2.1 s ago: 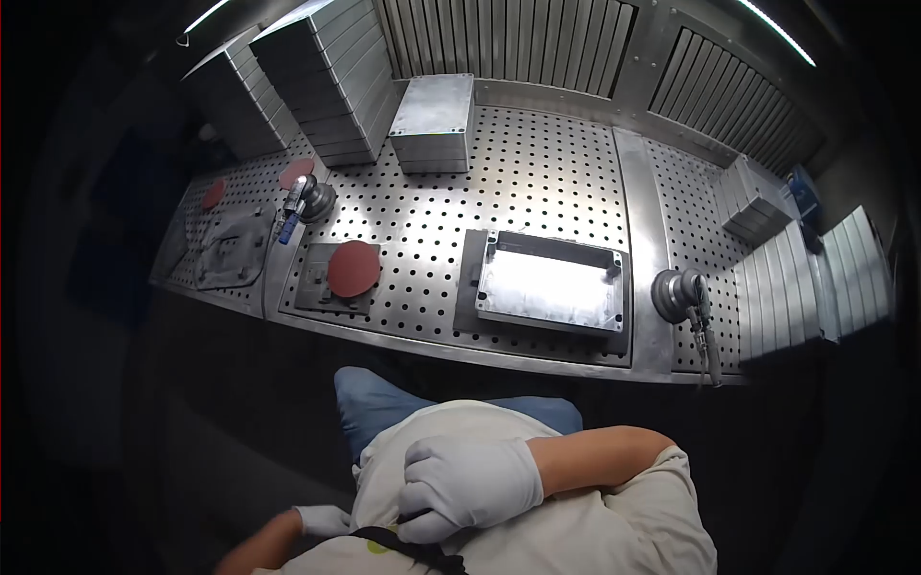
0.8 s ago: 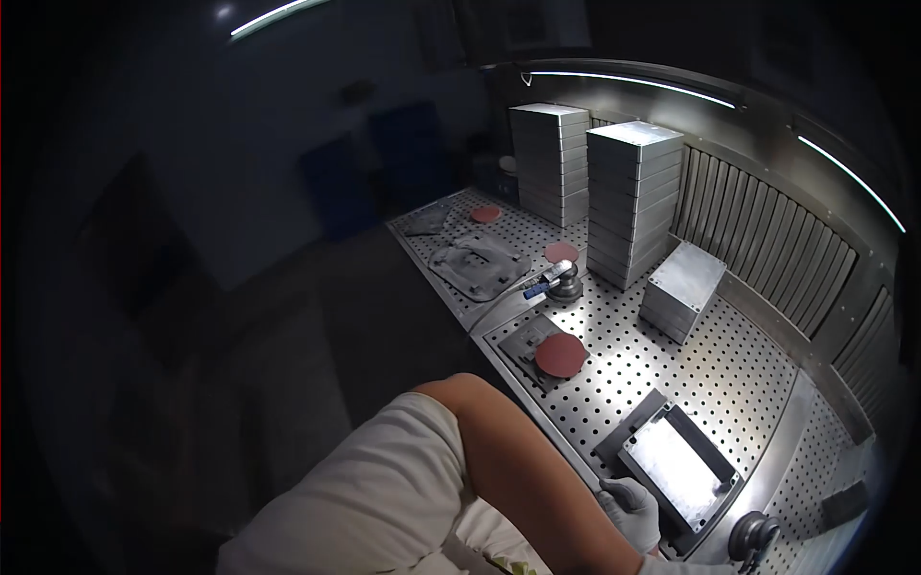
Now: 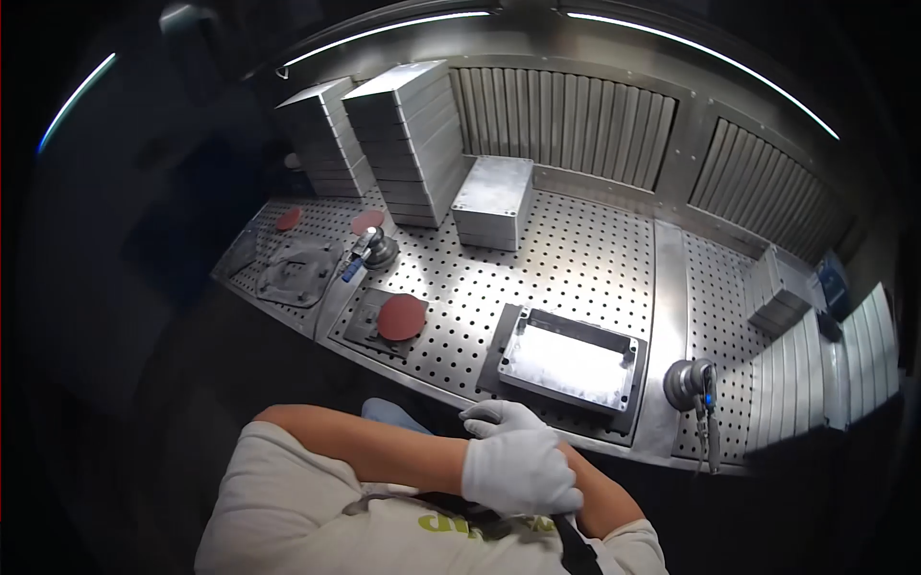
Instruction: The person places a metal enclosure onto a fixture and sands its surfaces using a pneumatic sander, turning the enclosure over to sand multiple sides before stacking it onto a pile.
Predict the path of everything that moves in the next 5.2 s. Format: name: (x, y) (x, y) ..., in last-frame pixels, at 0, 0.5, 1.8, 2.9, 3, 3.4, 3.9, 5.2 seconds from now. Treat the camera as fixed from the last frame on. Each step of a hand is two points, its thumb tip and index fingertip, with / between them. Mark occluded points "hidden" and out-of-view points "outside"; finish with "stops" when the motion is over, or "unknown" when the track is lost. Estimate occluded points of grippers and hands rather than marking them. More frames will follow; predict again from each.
grey pneumatic orbital sander: (689, 384) (689, 384) (616, 402) (670, 422) (670, 419) (673, 409) (548, 355) (575, 349)
left hand: (551, 514)/(550, 502) (463, 513)/(485, 498) (471, 369)/(475, 349) (529, 393)/(524, 391) (527, 393)/(523, 390) (525, 390)/(526, 387) (439, 354)/(438, 336) (436, 359)/(439, 342)
right hand: (466, 425)/(461, 417) (491, 433)/(486, 426) (618, 419)/(629, 374) (664, 432)/(700, 399) (663, 429)/(698, 396) (669, 414)/(704, 382) (552, 367)/(549, 321) (569, 353)/(575, 320)

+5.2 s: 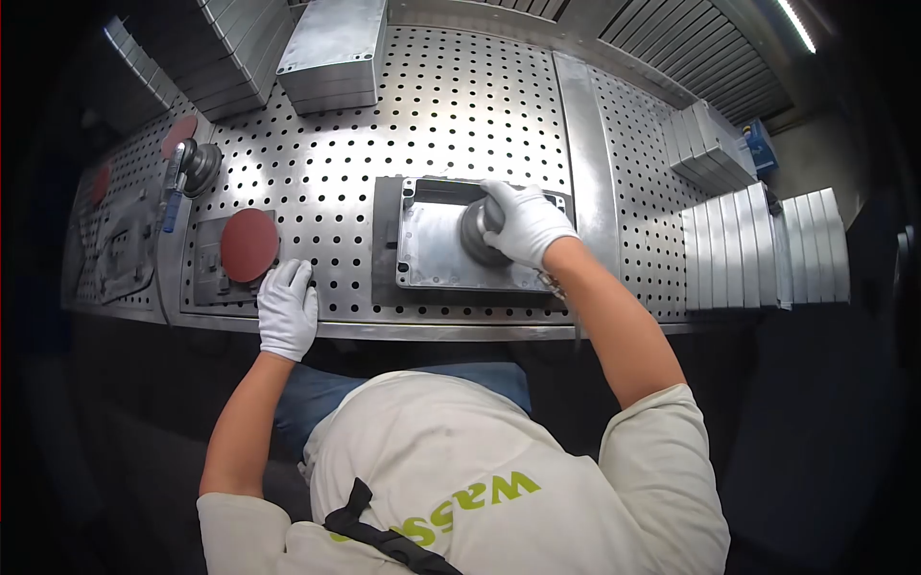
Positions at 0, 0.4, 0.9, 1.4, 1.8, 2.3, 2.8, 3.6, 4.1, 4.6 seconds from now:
grey pneumatic orbital sander: (494, 227) (490, 231) (447, 226) (504, 231) (521, 235) (495, 251) (428, 248) (477, 252) (430, 227) (431, 245)
right hand: (488, 234)/(485, 187) (490, 242)/(485, 192) (446, 234)/(436, 191) (505, 239)/(501, 194) (523, 247)/(518, 199) (498, 265)/(499, 213) (434, 262)/(422, 219) (484, 266)/(470, 228) (433, 236)/(414, 196) (439, 249)/(416, 214)

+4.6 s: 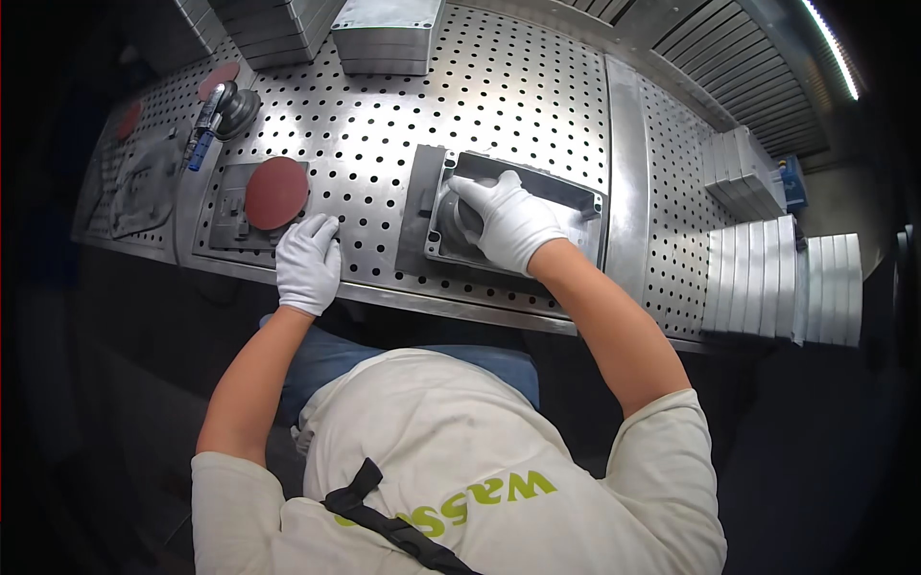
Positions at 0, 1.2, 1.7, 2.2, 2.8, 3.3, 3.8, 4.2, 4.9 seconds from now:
grey pneumatic orbital sander: (468, 217) (540, 216) (470, 209) (554, 231) (438, 250) (485, 141) (618, 212) (592, 279) (455, 155)
right hand: (475, 223)/(457, 184) (540, 228)/(547, 176) (481, 220)/(467, 181) (555, 248)/(560, 193) (454, 269)/(417, 231) (482, 148)/(476, 102) (617, 216)/(638, 175) (590, 291)/(610, 240) (462, 169)/(453, 118)

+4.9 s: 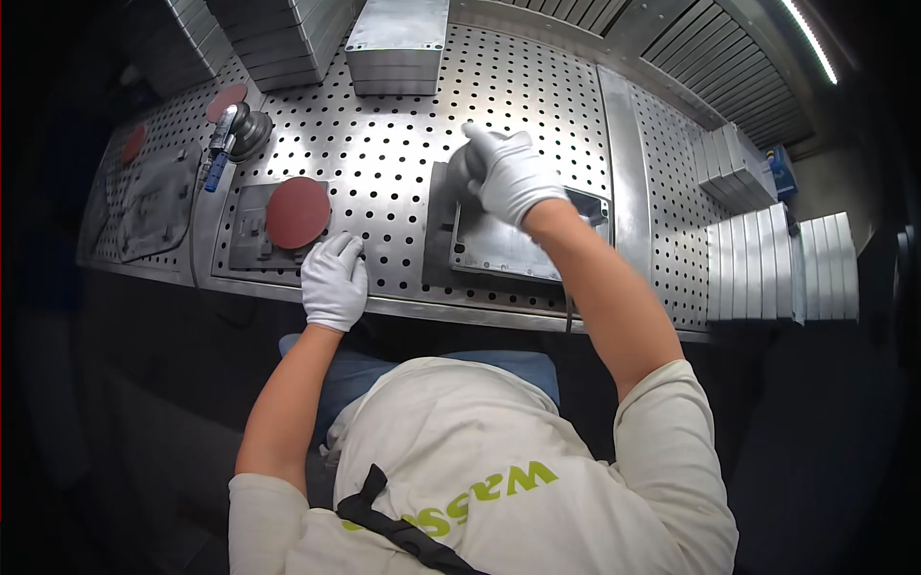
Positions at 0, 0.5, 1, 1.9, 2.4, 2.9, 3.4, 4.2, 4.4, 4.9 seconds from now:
rectangular metal enclosure: (527, 229) (527, 229) (527, 229) (549, 233) (547, 225) (541, 167) (484, 215) (531, 231) stops
grey pneumatic orbital sander: (476, 171) (658, 270) (642, 274) (647, 245) (658, 287) stops
left hand: (358, 262)/(357, 243) (358, 261)/(358, 240) (378, 259)/(376, 234) (553, 200)/(536, 204) (597, 222)/(590, 179) (579, 125)/(562, 120) (460, 213)/(464, 214) (513, 262)/(512, 303) (559, 299)/(549, 288) (541, 282)/(561, 254)
right hand: (483, 184)/(472, 136) (655, 273)/(687, 241) (640, 279)/(668, 247) (640, 259)/(672, 231) (655, 297)/(684, 271) (653, 295)/(683, 269) stops

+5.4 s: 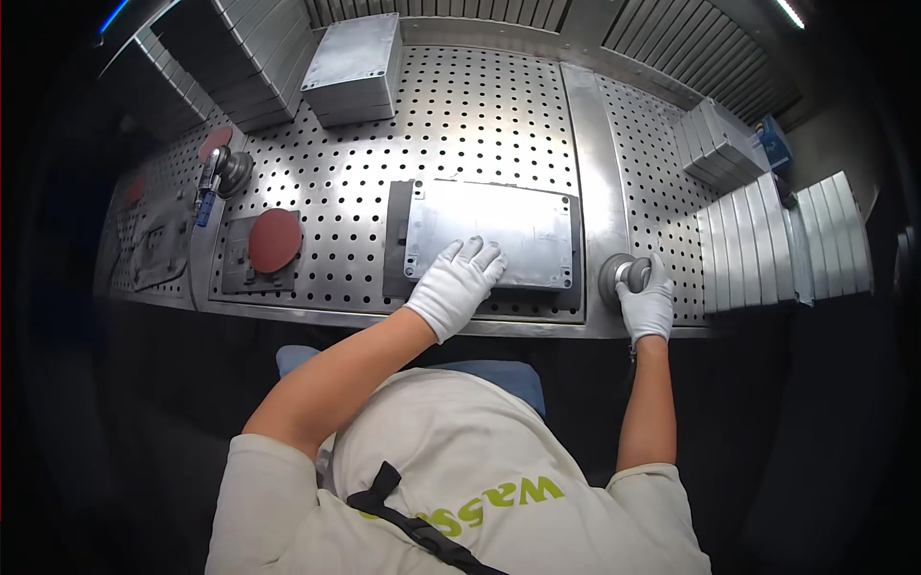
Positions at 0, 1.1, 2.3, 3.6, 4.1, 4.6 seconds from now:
grey pneumatic orbital sander: (627, 279) (383, 197) (388, 191) (541, 183) (414, 166) (592, 201)
left hand: (484, 287)/(500, 258) (319, 266)/(313, 251) stops
right hand: (622, 286)/(654, 254) (391, 204)/(361, 171) (395, 199)/(362, 174) (535, 184)/(533, 147) (414, 172)/(397, 137) (593, 204)/(595, 163)

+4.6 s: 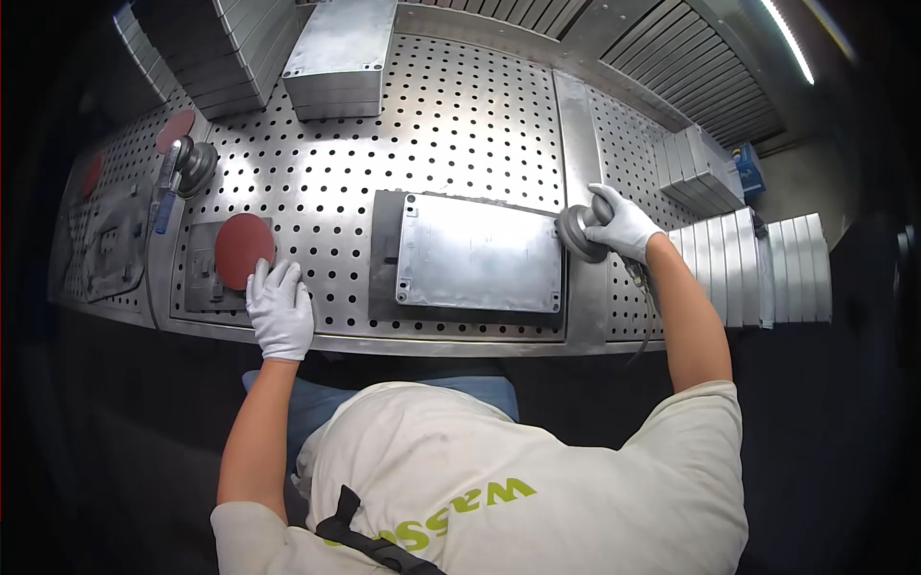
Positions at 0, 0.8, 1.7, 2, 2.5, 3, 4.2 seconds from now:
grey pneumatic orbital sander: (587, 229) (575, 211) (475, 311) (384, 304) (603, 324) (393, 305) (421, 184)
right hand: (590, 234)/(592, 189) (573, 219)/(591, 182) (477, 339)/(455, 310) (377, 326)/(351, 314) (593, 336)/(624, 302) (395, 326)/(357, 308) (421, 190)/(404, 147)

